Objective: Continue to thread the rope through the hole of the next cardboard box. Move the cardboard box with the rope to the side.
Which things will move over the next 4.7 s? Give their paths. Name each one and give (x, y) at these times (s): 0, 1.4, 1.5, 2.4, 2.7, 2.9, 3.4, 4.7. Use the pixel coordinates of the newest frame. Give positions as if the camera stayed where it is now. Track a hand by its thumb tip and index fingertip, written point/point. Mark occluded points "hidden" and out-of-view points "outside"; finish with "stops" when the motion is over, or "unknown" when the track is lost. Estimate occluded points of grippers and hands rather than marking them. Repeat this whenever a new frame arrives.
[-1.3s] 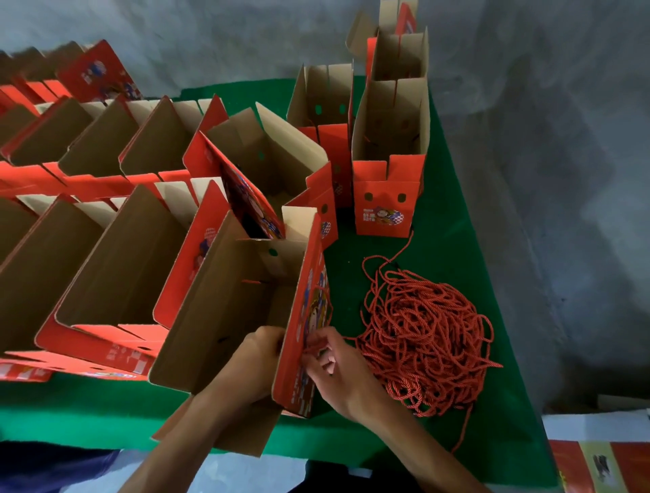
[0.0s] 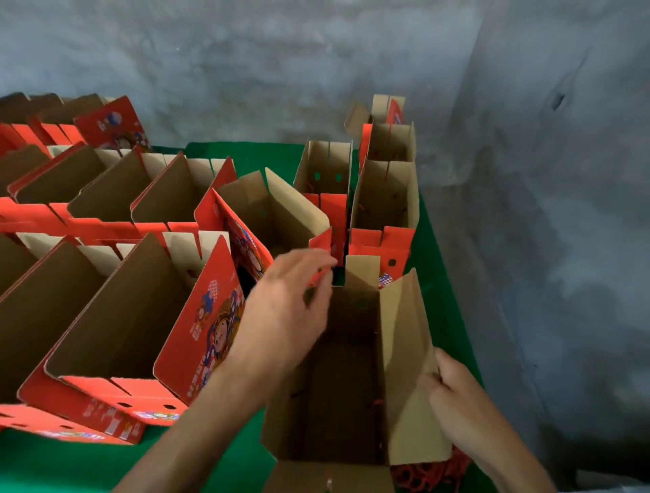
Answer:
red cardboard fruit box: (345, 381) (387, 345) (379, 344) (349, 306) (347, 296) (341, 287) (331, 238) (301, 199)
red cardboard fruit box: (272, 224) (269, 315) (266, 332) (248, 369) stops
left hand: (329, 273)/(335, 256) (266, 357)/(277, 363) (258, 386)/(266, 389) (306, 289)/(291, 310) (304, 265)/(292, 288) (299, 251)/(287, 274) (279, 170)/(272, 202) (279, 164)/(275, 174)
right hand: (411, 366)/(400, 355) (471, 323)/(454, 312) (459, 320)/(444, 308) (396, 262)/(385, 261) (392, 246)/(383, 250) (388, 236)/(384, 243) (383, 181)/(383, 194) (336, 195)/(337, 198)

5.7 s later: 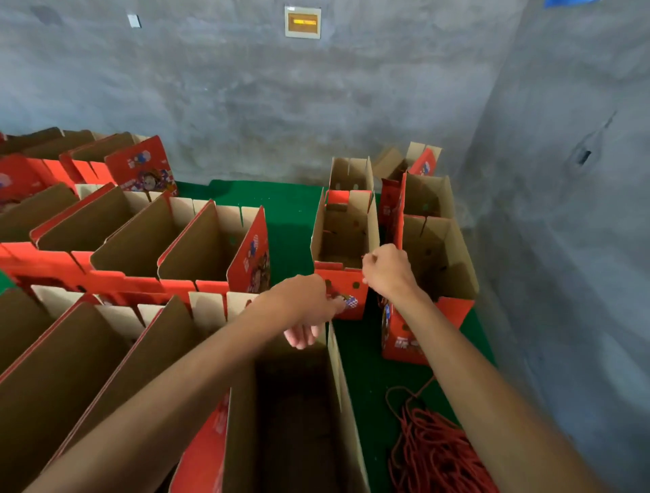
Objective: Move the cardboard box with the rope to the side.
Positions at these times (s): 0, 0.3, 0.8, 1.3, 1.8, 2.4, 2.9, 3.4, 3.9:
red cardboard fruit box: (289, 417) (283, 432) (286, 440) (277, 461) (254, 454) (258, 458) (261, 455) (257, 455) (253, 452)
short red rope: hidden hidden (401, 404) (379, 418) (387, 445) (393, 437) (391, 438) (375, 431) (369, 453)
left hand: (343, 303)/(316, 330) (345, 361)/(332, 375) (367, 386)/(369, 362) (371, 434)/(384, 384) (354, 427)/(357, 397) (334, 423)/(336, 434) (353, 430)/(337, 426) (346, 411)/(347, 441) (328, 442)/(327, 451)
right hand: (370, 255)/(369, 267) (369, 317)/(365, 332) (407, 433)/(402, 426) (393, 408)/(390, 403) (402, 456)/(405, 460) (358, 445)/(359, 441) (362, 441)/(358, 451) (357, 430)/(348, 438) (387, 471)/(381, 467)

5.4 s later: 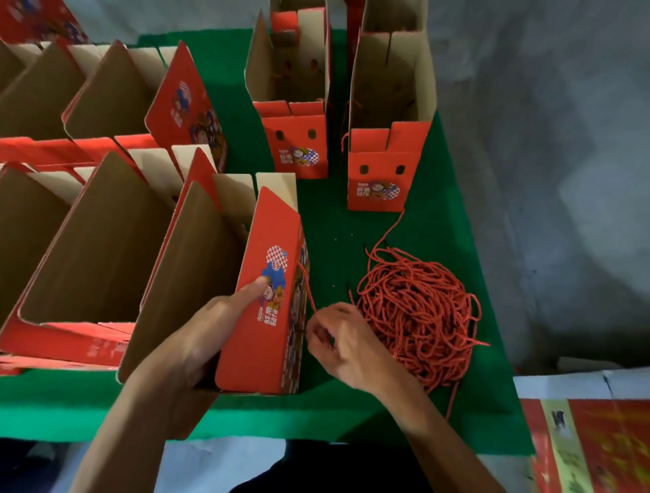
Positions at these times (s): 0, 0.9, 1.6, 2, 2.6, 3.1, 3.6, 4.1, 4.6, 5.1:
red cardboard fruit box: (223, 295) (226, 296) (226, 301) (226, 301) (298, 278) (323, 285) (321, 294) (263, 285) (259, 305) (248, 313)
short red rope: (309, 293) (314, 297) (217, 274) stops
short red rope: hidden hidden hidden (336, 289) (382, 261) (438, 244) (401, 242) (335, 249) (329, 253) (318, 275)
left hand: (261, 281)/(270, 304) (261, 282)/(285, 327) (250, 302)/(263, 300) (154, 293)/(192, 265) (271, 299)/(274, 276) (369, 218)/(361, 208) (361, 168)/(352, 161) (312, 180)/(299, 174) (313, 208)/(316, 232) (323, 224)/(317, 243)
right hand: (312, 336)/(315, 341) (299, 317)/(304, 326) (349, 294)/(354, 293) (324, 290)/(337, 298) (373, 266)/(368, 274) (467, 257)/(462, 249) (400, 244)/(398, 238) (336, 243)/(326, 251) (327, 255)/(320, 252) (306, 276)/(305, 278)

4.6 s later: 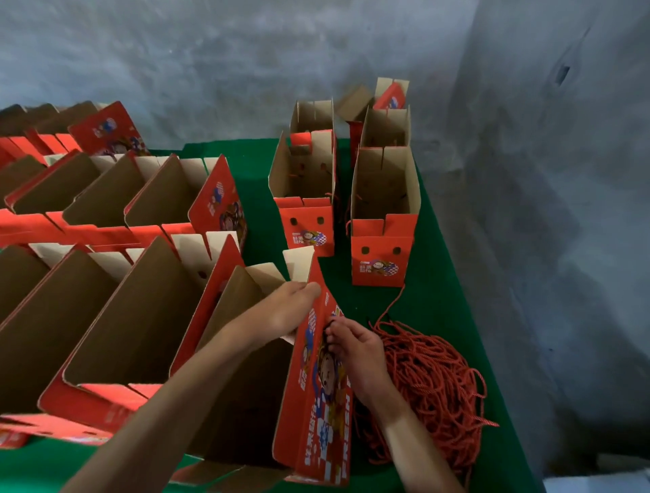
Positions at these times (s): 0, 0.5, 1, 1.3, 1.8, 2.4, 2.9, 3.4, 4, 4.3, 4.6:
red cardboard fruit box: (269, 371) (260, 378) (249, 373) (251, 373) (243, 377) (239, 375) (250, 374) (259, 372) (263, 363) (263, 358) (271, 326)
short red rope: (240, 338) (240, 338) (240, 338) (240, 338) (240, 338) (240, 338) (240, 338) (240, 338) (240, 338) (246, 331) (257, 303)
short red rope: (333, 323) (323, 345) (317, 349) (336, 357) (341, 362) (338, 365) (319, 391) (327, 362) (329, 359) (309, 329) (331, 330)
left hand: (320, 284)/(322, 304) (328, 297)/(323, 314) (301, 341)/(306, 351) (293, 336)/(297, 349) (328, 328)/(315, 325) (288, 366)/(287, 374) (282, 357)/(285, 369) (293, 356)/(301, 371) (308, 390)/(313, 398) (310, 392)/(313, 385) (316, 356)/(324, 348)
right hand: (332, 325)/(325, 323) (312, 345)/(311, 347) (309, 355)/(305, 352) (339, 371)/(338, 402) (355, 372)/(364, 364) (326, 410)/(327, 421) (310, 401)/(311, 402) (319, 395)/(316, 398) (316, 396)/(314, 383) (304, 443)/(310, 381) (285, 426)/(317, 353)

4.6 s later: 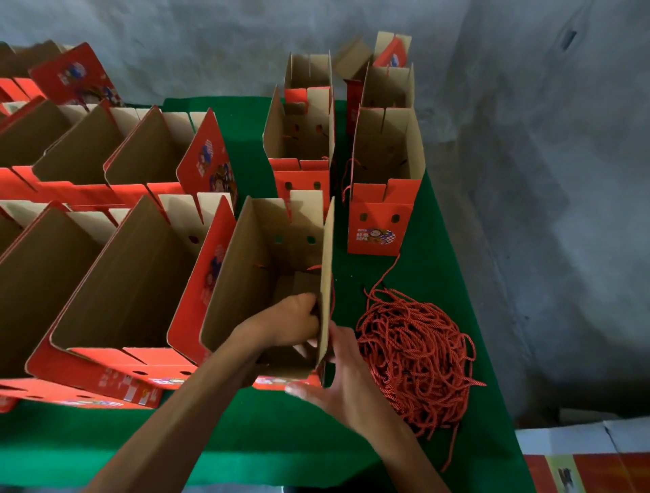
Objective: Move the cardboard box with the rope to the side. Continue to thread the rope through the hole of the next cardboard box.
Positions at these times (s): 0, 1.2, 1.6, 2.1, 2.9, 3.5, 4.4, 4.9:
red cardboard fruit box: (276, 290) (282, 207) (287, 185) (306, 196) (308, 190) (291, 177) (297, 183) (297, 183)
red cardboard fruit box: (142, 285) (137, 284) (156, 297) (208, 333) (204, 339) (197, 323) (242, 315) (213, 335)
short red rope: hidden hidden hidden hidden hidden hidden (387, 274) (359, 307)
left hand: (316, 322)/(324, 314) (226, 222)/(215, 204) (239, 264)/(238, 252) (289, 303)/(287, 290) (286, 291)/(285, 286) (279, 280)/(283, 273) (328, 272)/(330, 279) (294, 266)/(295, 272)
right hand: (287, 388)/(318, 319) (282, 270)/(283, 282) (291, 259)/(286, 241) (342, 309)/(353, 284) (296, 250)/(288, 244) (274, 231)/(268, 233) (369, 304)/(371, 285) (339, 334)/(343, 338)

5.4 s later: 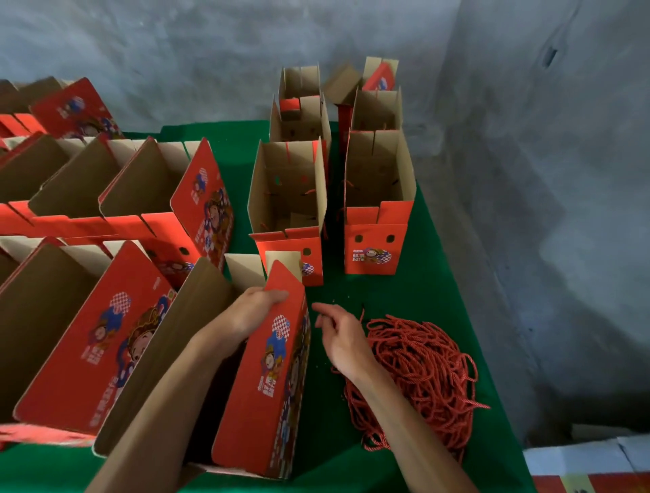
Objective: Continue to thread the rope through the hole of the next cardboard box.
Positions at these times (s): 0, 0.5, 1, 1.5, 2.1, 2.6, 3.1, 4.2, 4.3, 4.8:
short red rope: (340, 320) (335, 331) (333, 348) (351, 339) (352, 337) (336, 337) (321, 337) (324, 324) (326, 321) (323, 328)
left hand: (288, 291)/(291, 306) (280, 296)/(289, 319) (273, 299)/(288, 319) (270, 301)/(288, 326) (271, 302)/(288, 326) (277, 297)/(291, 324) (278, 295)/(301, 327) (288, 322)/(287, 321) (294, 320)/(297, 317) (286, 333)/(290, 339)
right hand: (325, 315)/(316, 305) (311, 338)/(305, 340) (318, 346)/(317, 341) (339, 358)/(334, 355) (331, 335)/(335, 368) (312, 333)/(315, 347) (307, 325)/(310, 348) (329, 325)/(329, 353) (313, 316)/(321, 344) (329, 331)/(324, 330)

